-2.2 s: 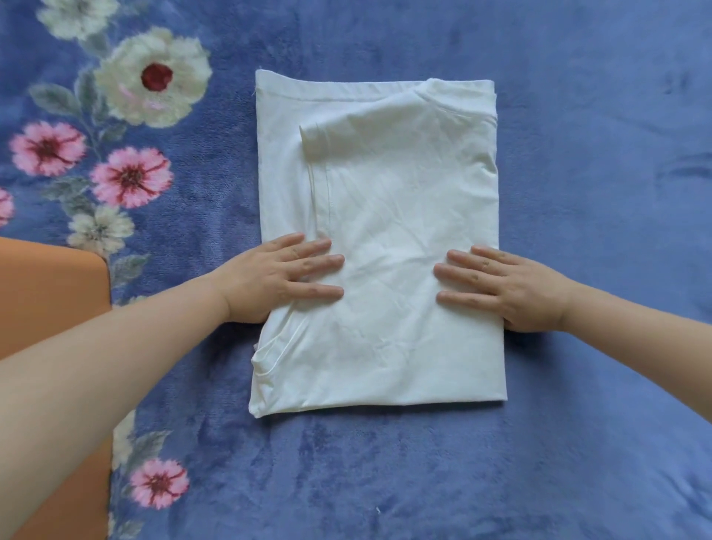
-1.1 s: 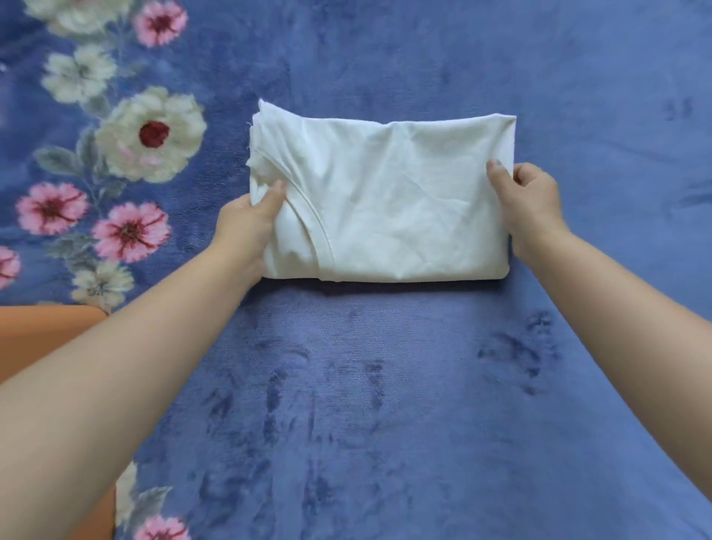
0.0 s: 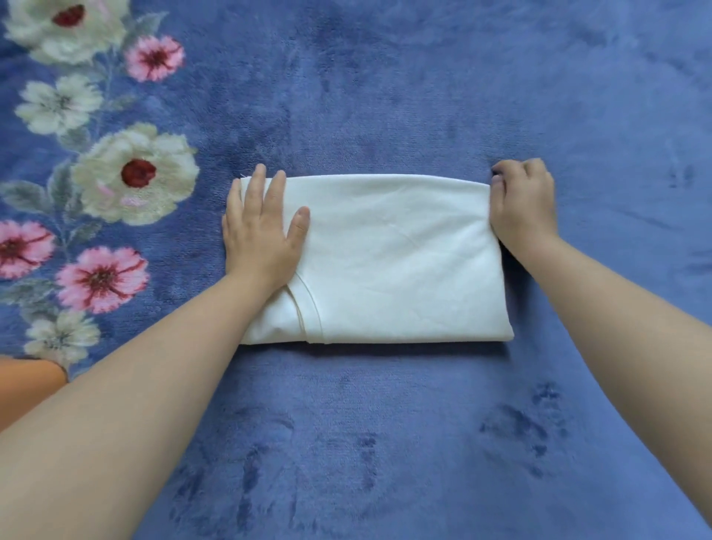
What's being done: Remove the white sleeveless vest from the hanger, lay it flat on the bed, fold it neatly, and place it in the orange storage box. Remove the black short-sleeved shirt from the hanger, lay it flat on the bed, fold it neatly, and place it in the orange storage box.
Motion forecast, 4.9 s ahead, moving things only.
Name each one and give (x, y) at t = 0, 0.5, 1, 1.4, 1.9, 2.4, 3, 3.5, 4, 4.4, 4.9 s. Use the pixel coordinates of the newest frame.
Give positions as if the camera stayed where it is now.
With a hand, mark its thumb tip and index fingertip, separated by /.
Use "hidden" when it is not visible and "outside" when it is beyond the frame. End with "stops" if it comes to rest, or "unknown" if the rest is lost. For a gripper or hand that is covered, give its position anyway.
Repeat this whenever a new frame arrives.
white folded top: (378, 259) (379, 271) (402, 460) hidden hidden hidden hidden hidden outside hidden hidden
left hand: (307, 205)/(273, 168) (275, 237)/(282, 244) (276, 374)/(285, 348) (116, 487)/(157, 417) unknown
right hand: (495, 174)/(497, 171) (472, 257)/(466, 267) (483, 416)/(459, 386) (472, 425)/(440, 432) unknown

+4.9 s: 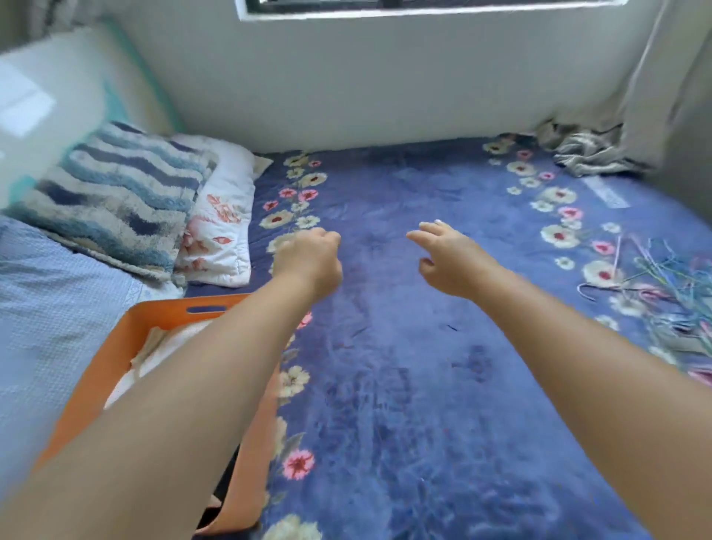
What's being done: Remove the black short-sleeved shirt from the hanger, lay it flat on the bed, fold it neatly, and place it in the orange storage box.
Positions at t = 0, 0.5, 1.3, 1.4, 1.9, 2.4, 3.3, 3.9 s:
left hand: (328, 252)/(331, 240) outside unknown
right hand: (425, 252)/(407, 228) outside unknown

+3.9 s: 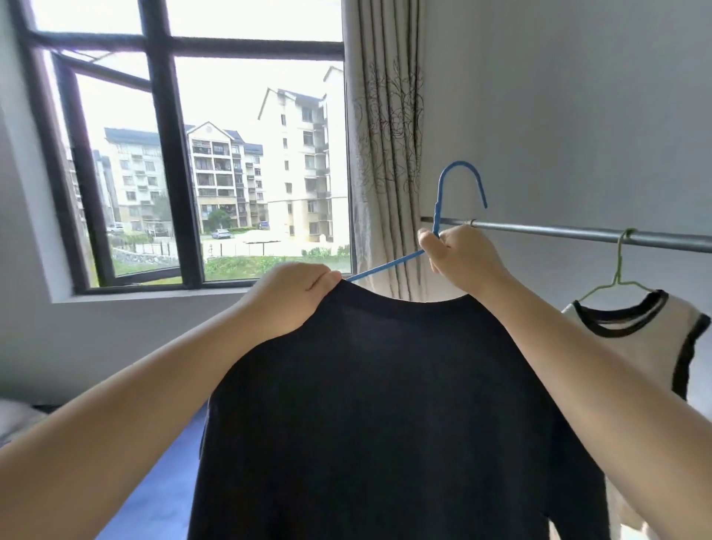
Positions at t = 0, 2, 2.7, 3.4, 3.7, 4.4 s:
black short-sleeved shirt: (384, 423) (267, 496) outside (301, 390) (360, 349) (422, 374)
blue wire hanger: (435, 243) (438, 404) outside hidden hidden hidden
left hand: (339, 262)/(329, 293) (258, 371)/(257, 373) (245, 432)/(256, 446) (255, 232)/(275, 240) (271, 213)/(287, 232) (362, 388)/(368, 339)
right hand: (422, 224)/(434, 265) (420, 367)/(413, 381) outside (290, 325)/(285, 314) (365, 246)/(353, 251) (440, 193)/(427, 215)

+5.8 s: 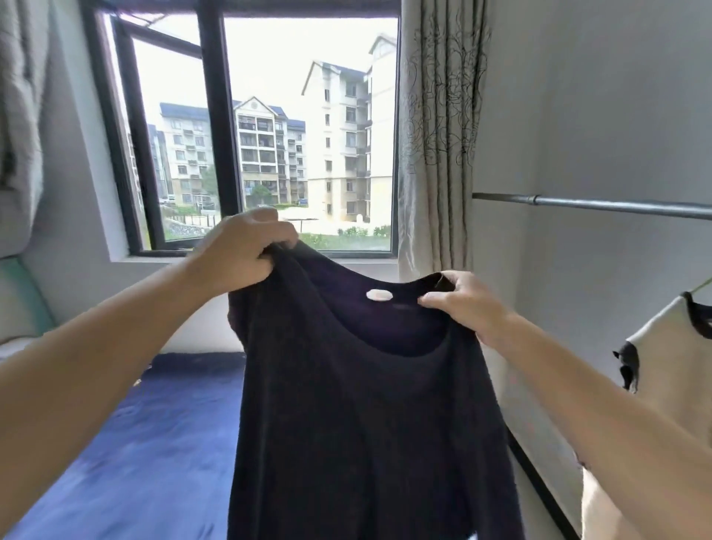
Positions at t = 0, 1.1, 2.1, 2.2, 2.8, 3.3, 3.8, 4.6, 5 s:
black short-sleeved shirt: (367, 418) (273, 516) outside hidden outside outside outside outside outside
left hand: (258, 252)/(280, 255) (195, 367)/(187, 324) outside outside outside outside (83, 459)/(86, 429) outside outside
right hand: (413, 298)/(416, 297) (443, 299)/(429, 312) (188, 498)/outside outside outside (136, 448)/(127, 452) (189, 434)/(203, 427) outside outside

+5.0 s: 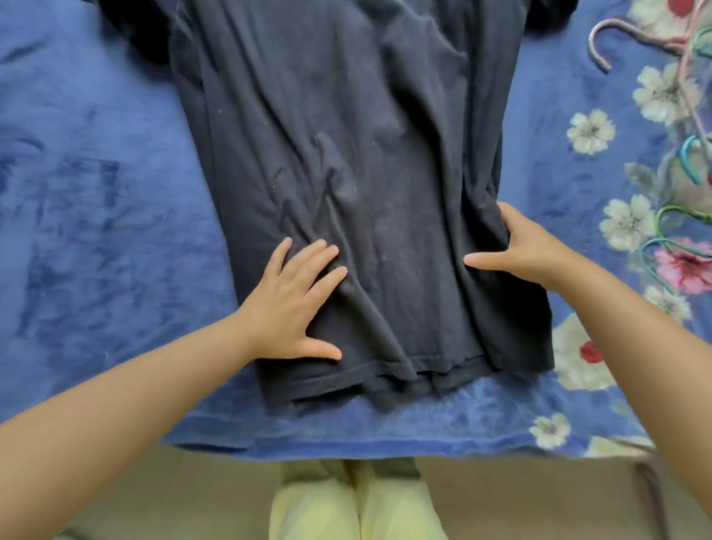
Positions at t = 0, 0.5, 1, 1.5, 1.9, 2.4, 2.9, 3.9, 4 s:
black short-sleeved shirt: (362, 167) (350, 164) (344, 154) (347, 159) (346, 166) (354, 160) (350, 152) (368, 157) (370, 161)
left hand: (348, 344)/(338, 267) (274, 333)/(272, 316) (301, 342)/(248, 335) (282, 300)/(234, 314) (304, 344)/(282, 338) (170, 336)/(180, 309) (205, 329)/(208, 327) (37, 380)/(107, 342) (56, 396)/(106, 373)
right hand: (459, 258)/(470, 212) (475, 357)/(507, 285) (489, 327)/(478, 312) (558, 318)/(549, 304) (506, 313)/(536, 312) (580, 343)/(580, 322) (594, 344)/(586, 328) outside/(693, 383) (684, 394)/(666, 396)

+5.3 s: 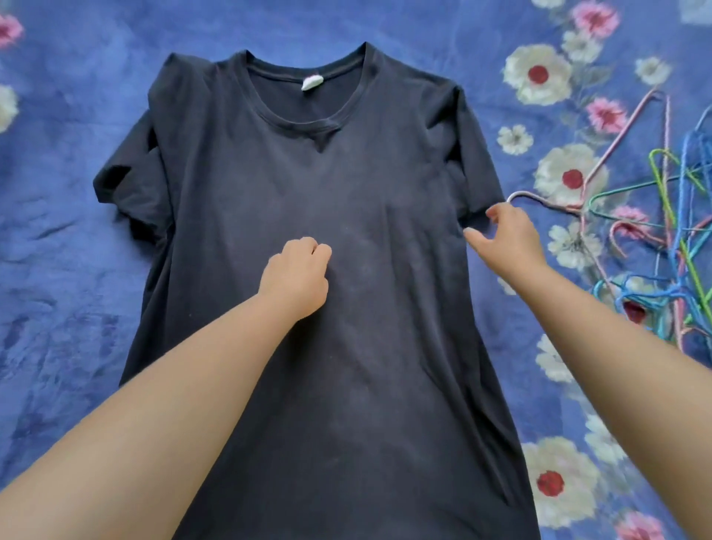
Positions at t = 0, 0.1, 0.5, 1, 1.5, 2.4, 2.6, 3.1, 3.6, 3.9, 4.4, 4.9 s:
black short-sleeved shirt: (323, 301) (316, 281) (326, 233) (324, 232) (323, 233) (314, 251) (316, 251) (313, 239) (313, 239) (313, 239) (312, 227) (315, 229)
left hand: (312, 263)/(318, 255) (320, 239)/(324, 229) (359, 191)/(345, 156) (363, 196)/(350, 161) (365, 197)/(343, 179) (368, 191)/(354, 156) (365, 193)/(351, 158) (263, 176)/(264, 165) (312, 189)/(299, 165) (316, 184)/(300, 166) (315, 185)/(302, 157) (318, 183)/(305, 155)
right hand: (467, 227)/(488, 212) (459, 192)/(497, 171) (532, 132)/(530, 126) (521, 173)/(512, 164) (596, 111)/(608, 106) (526, 172)/(546, 187) (535, 177)/(553, 180) (381, 150)/(373, 111) (425, 237)/(416, 206) (448, 148)/(435, 144) (448, 79)/(440, 89) (452, 97)/(458, 73)

